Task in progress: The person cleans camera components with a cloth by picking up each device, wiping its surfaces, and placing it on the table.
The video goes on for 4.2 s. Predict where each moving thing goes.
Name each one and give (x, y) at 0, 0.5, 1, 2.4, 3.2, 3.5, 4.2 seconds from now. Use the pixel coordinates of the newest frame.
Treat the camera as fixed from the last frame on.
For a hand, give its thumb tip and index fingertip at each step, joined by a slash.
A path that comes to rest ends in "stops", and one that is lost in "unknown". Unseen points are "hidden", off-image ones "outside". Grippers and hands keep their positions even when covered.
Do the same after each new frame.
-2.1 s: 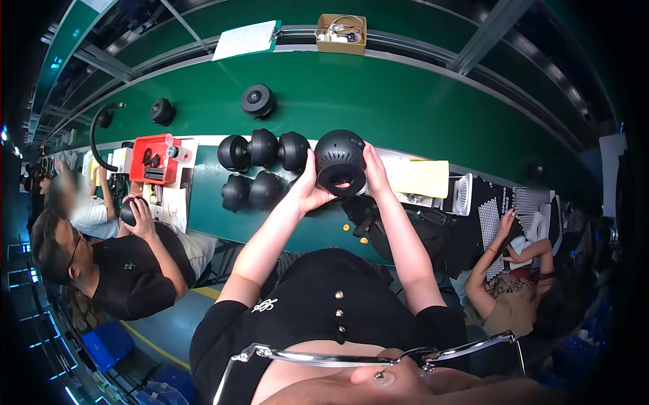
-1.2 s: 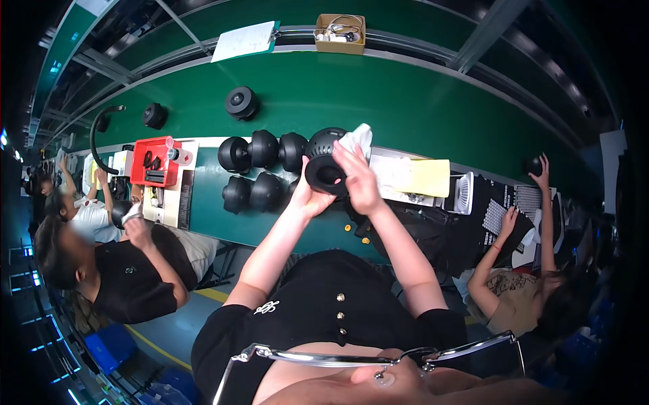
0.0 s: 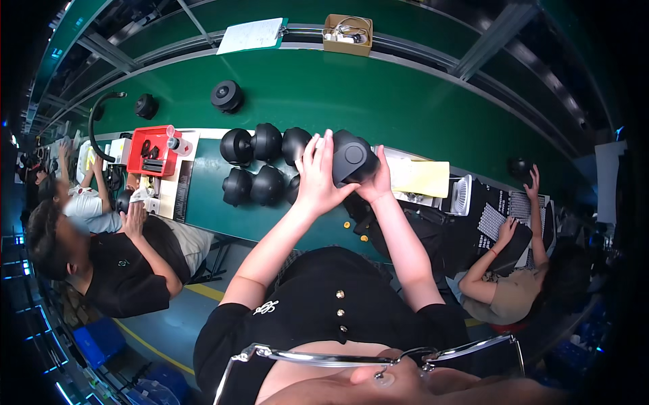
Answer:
black dome camera: (350, 159) (345, 164) (326, 166) (400, 77) (381, 83) (336, 86) (304, 82)
white cleaning cloth: hidden hidden (349, 142) (414, 82) (400, 100) (348, 98) (359, 147)
left hand: (355, 187)/(324, 135) (350, 191)/(325, 155) (330, 191)/(325, 167) (300, 114)/(298, 100) (336, 113)/(329, 101) (316, 82)/(323, 91) (310, 109)/(289, 78)
right hand: (383, 145)/(350, 140) (374, 160)/(357, 149) (349, 162)/(341, 151) (396, 78)/(408, 76) (400, 101)/(399, 96) (345, 100)/(344, 95) (352, 135)/(357, 146)

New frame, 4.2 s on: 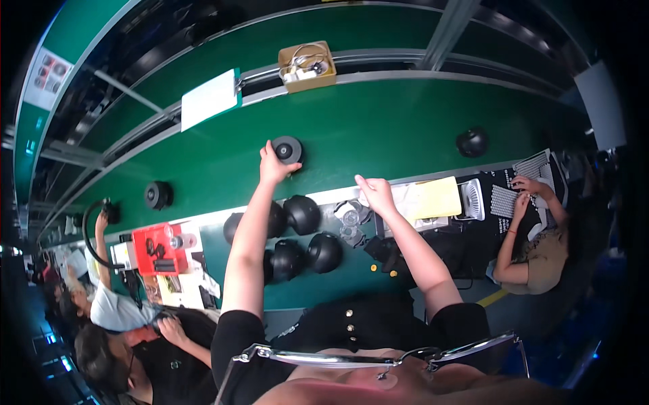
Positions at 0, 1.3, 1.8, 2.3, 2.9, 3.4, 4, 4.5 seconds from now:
black dome camera: (286, 153) (197, 299) stops
black dome camera: (323, 252) (356, 236) (333, 227) (327, 212) (329, 208) (336, 215) (331, 220) (348, 225)
white cleaning cloth: (362, 194) (380, 251) (383, 245) (397, 240) (366, 209) (379, 199) (346, 223) (378, 191)
left hand: (299, 167)/(266, 141) (323, 243)/(324, 225) (295, 229)/(311, 214) (285, 220)/(304, 202) (307, 223)/(332, 209) (313, 221)/(336, 211) (330, 226)/(341, 223) (330, 230)/(344, 227)
right hand: (352, 185)/(360, 193) (375, 218)/(360, 212) (365, 227)/(368, 222) (383, 222)/(384, 216) (365, 231)/(356, 220) (383, 197)/(380, 187) (344, 232)/(341, 232) (373, 200)/(372, 197)

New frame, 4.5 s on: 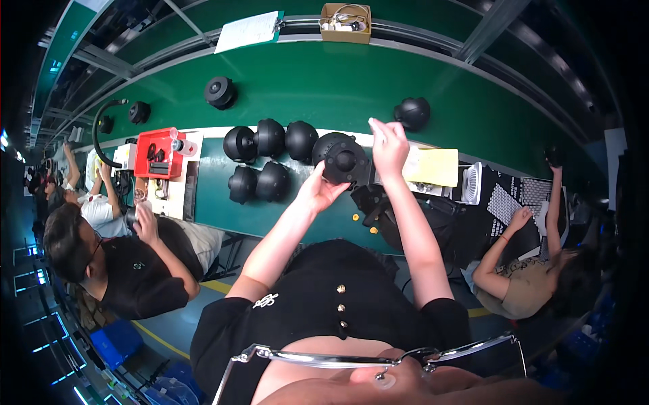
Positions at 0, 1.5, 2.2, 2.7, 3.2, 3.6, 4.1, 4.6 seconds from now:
black dome camera: (341, 159) (321, 162) (322, 166) (315, 162) (321, 181) (326, 185) (328, 172) (342, 173)
white cleaning cloth: (377, 128) (394, 138) (340, 185) (386, 157) (358, 155) (372, 165) (367, 166) (372, 154)
left hand: (322, 159)/(337, 162) (303, 167)/(325, 167) (305, 174)/(324, 172) (321, 181)/(285, 158) (324, 201)/(285, 174) (324, 202)/(279, 170) (322, 184)/(281, 155) (350, 204)/(318, 150)
right hand: (370, 135)/(370, 132) (387, 139)/(390, 131) (339, 189)/(338, 183) (380, 156)/(377, 155) (353, 156)/(354, 155) (368, 161)/(369, 161) (365, 155)/(360, 153) (368, 157)/(365, 149)

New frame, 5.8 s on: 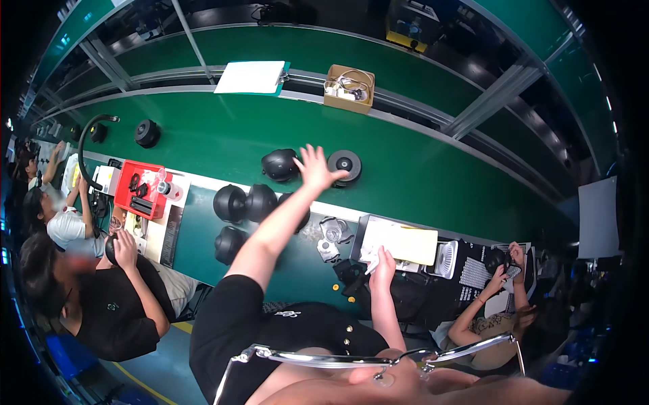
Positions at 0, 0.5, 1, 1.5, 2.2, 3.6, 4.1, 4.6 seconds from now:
black dome camera: (281, 165) (288, 165) (345, 220) (346, 239) (320, 245) (332, 239) (324, 248) (334, 256)
white cleaning cloth: (373, 257) (351, 235) (361, 248) (359, 256) (356, 267) (335, 251) (357, 254) (353, 261)
left hand: (342, 175)/(316, 145) (286, 184)/(276, 150) (314, 213)/(326, 202) (320, 234)/(328, 211) (279, 242)/(303, 227) (311, 249)/(310, 239) (286, 247)/(312, 235) (301, 250)/(317, 244)
right hand: (382, 246)/(377, 249) (353, 228)/(353, 217) (364, 225)/(360, 216) (366, 235)/(357, 222) (354, 255)/(356, 250) (311, 266)/(319, 242) (363, 242)/(360, 234) (357, 246)/(354, 233)

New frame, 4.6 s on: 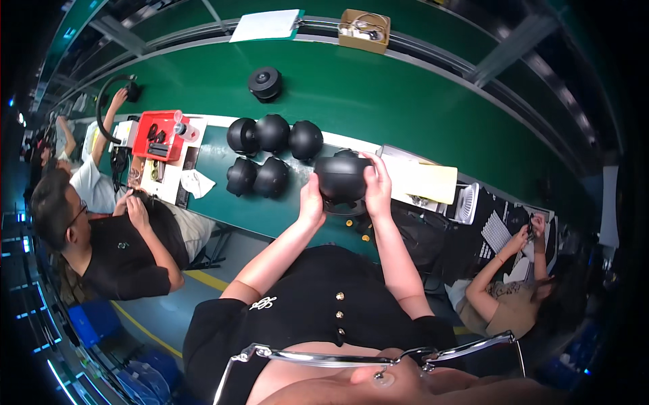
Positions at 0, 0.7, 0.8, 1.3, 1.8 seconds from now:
white cleaning cloth: (364, 192) (358, 202) (351, 208) (342, 188) (332, 164)
left hand: (308, 173)/(327, 171) (336, 174)/(321, 153) (347, 190)/(333, 145) (344, 199)/(321, 152) (336, 191)/(314, 143)
right hand: (365, 166)/(363, 154) (373, 157)/(349, 163) (377, 156)/(349, 158) (374, 155)/(350, 150) (341, 178)/(333, 160)

